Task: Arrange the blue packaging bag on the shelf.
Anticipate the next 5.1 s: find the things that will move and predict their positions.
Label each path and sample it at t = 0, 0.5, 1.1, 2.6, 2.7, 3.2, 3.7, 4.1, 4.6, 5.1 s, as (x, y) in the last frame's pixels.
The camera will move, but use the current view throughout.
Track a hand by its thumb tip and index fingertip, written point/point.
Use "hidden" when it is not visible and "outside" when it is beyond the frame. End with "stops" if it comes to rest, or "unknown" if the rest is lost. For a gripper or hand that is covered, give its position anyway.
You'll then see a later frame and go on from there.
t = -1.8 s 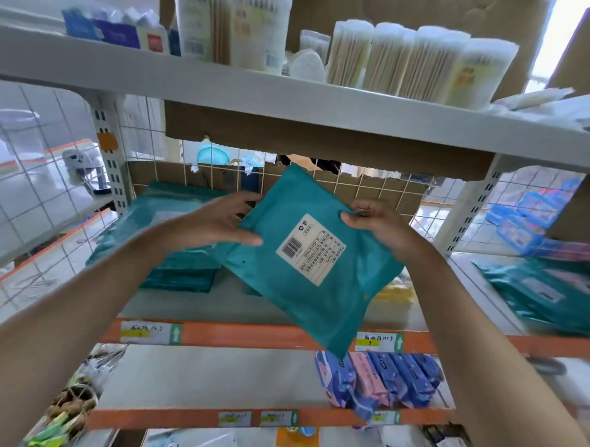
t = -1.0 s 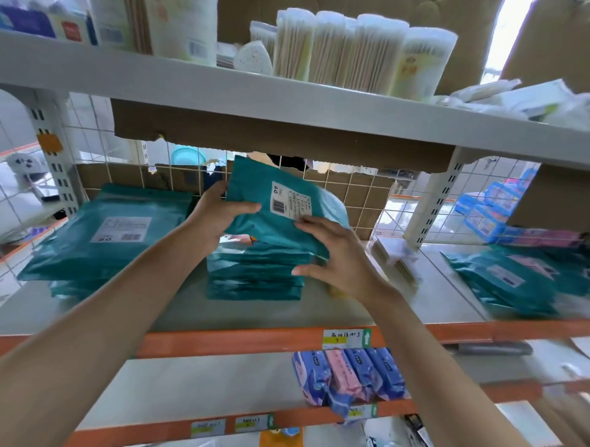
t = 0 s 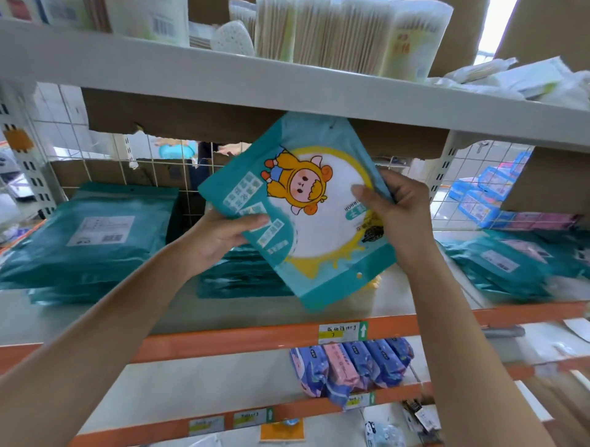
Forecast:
teal packaging bag with yellow ring: (302, 207) (267, 215) (287, 215) (251, 216) stops
left hand: (273, 222)/(274, 203) (237, 218)/(231, 205) (218, 225)/(221, 194) (222, 217)/(219, 220) (222, 219)/(214, 217) (262, 250)/(265, 224) (265, 240)/(263, 217) (256, 242)/(264, 222) (250, 242)/(258, 213) (140, 284)/(144, 229)
right hand: (353, 185)/(352, 181) (347, 228)/(365, 213) (318, 251)/(330, 232) (291, 284)/(302, 264) (291, 284)/(304, 262) (290, 283)/(306, 259) (290, 286)/(305, 262) (289, 285)/(303, 261) (288, 288)/(310, 264) (231, 307)/(257, 275)

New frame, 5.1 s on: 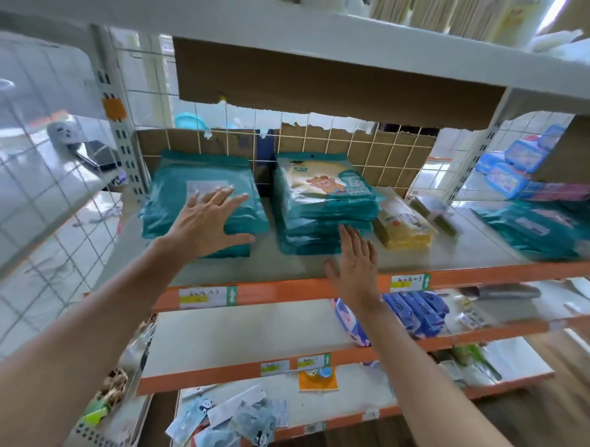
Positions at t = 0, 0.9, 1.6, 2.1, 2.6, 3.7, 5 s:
teal packaging bag with white circle: (205, 195) (217, 153) (247, 222) (241, 219) (225, 165) (204, 177) (202, 181)
left hand: (255, 236)/(245, 191) (199, 115)/(197, 113) (257, 165)/(260, 100) (227, 179)/(231, 171) (173, 136)/(167, 133) (163, 175)/(162, 169) (204, 211)/(203, 183)
right hand: (327, 257)/(340, 232) (277, 199)/(293, 160) (283, 224)/(293, 213) (301, 196)/(302, 162) (280, 212)/(277, 187) (250, 246)/(263, 234) (248, 255)/(264, 235)

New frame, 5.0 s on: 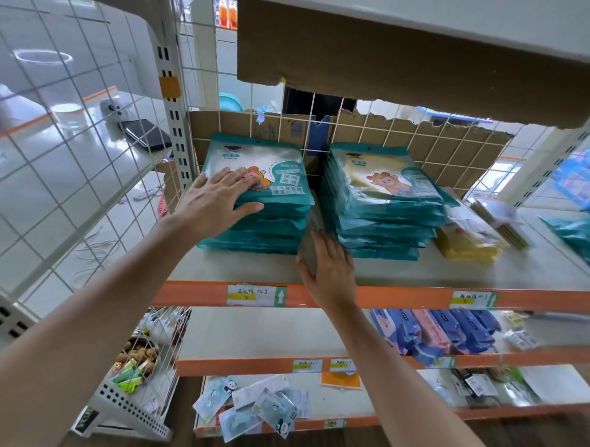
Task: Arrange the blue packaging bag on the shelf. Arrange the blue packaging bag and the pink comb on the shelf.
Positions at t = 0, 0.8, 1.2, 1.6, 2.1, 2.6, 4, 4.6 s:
left hand: (261, 205)/(258, 172) (323, 245)/(332, 200) (434, 271)/(450, 226) (539, 304)/(542, 261) outside outside outside outside
right hand: (300, 254)/(315, 233) (350, 274)/(353, 250) (455, 290)/(468, 262) (572, 314)/(583, 277) outside outside outside outside

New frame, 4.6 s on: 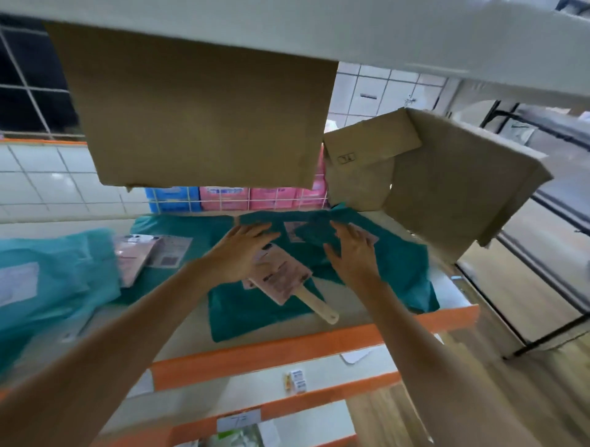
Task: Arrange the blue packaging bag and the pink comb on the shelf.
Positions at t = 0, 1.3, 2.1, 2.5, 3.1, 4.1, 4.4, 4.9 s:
teal packaging bag with orange ring: (369, 247) (353, 251) (294, 222) (115, 244) outside outside outside outside
pink packaged comb with cream handle: (284, 278) (264, 278) (156, 241) outside outside outside outside outside
left hand: (273, 265)/(282, 227) (266, 285)/(264, 259) (139, 217)/(146, 215) outside outside outside outside outside
right hand: (326, 243)/(333, 219) (359, 230)/(359, 220) (291, 191)/(298, 184) (114, 194)/(110, 189) outside outside outside outside

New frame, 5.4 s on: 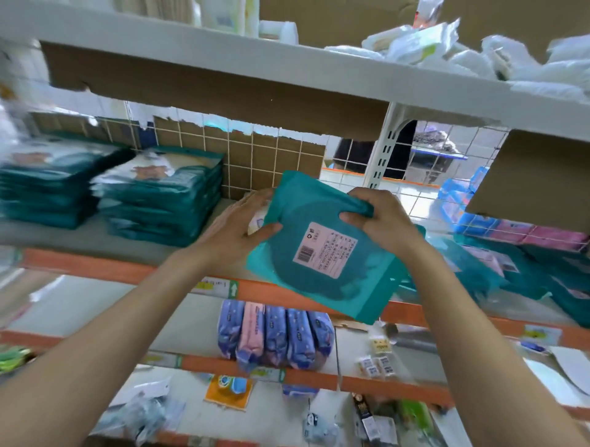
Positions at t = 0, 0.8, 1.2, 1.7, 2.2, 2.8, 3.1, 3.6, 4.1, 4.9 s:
teal packaging bag with orange ring: (330, 249) (137, 214) (60, 195) (66, 167) (43, 136) (58, 171) (47, 168) (45, 160) (20, 187) (20, 139)
left hand: (282, 221)/(277, 194) (37, 185)/(78, 159) outside/(28, 170) (8, 155)/(20, 148) outside outside outside outside outside outside
right hand: (339, 213)/(343, 215) (142, 177)/(139, 170) (77, 158)/(63, 146) (27, 218)/(58, 172) (70, 138)/(71, 134) (70, 150)/(79, 135) (121, 173)/(142, 157) (66, 210)/(70, 195) (71, 210)/(65, 199) (47, 218)/(63, 213)

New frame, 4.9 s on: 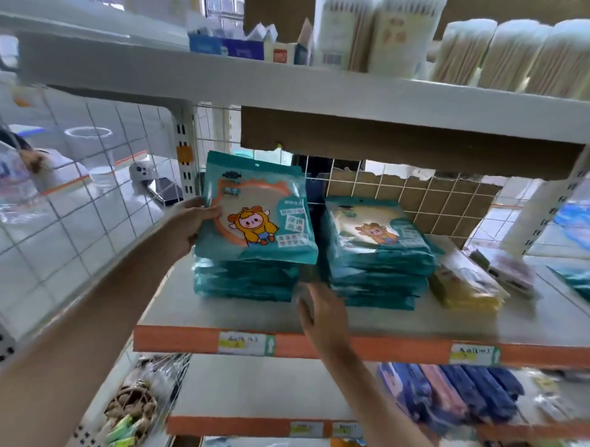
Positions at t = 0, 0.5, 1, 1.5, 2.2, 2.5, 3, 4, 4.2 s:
left hand: (223, 212)/(224, 202) (229, 209)/(225, 209) (271, 246)/(273, 221) (262, 241)/(263, 219) (261, 244)/(257, 218) (306, 261)/(305, 222) (437, 301)/(437, 254) (526, 289)/(523, 253) (518, 287)/(515, 254)
right hand: (298, 296)/(299, 286) (289, 297)/(303, 267) (291, 299)/(305, 275) (291, 299)/(305, 275) (292, 302)/(303, 280) (326, 320)/(325, 301) (451, 337)/(449, 304) (557, 289)/(563, 261) (545, 287)/(551, 259)

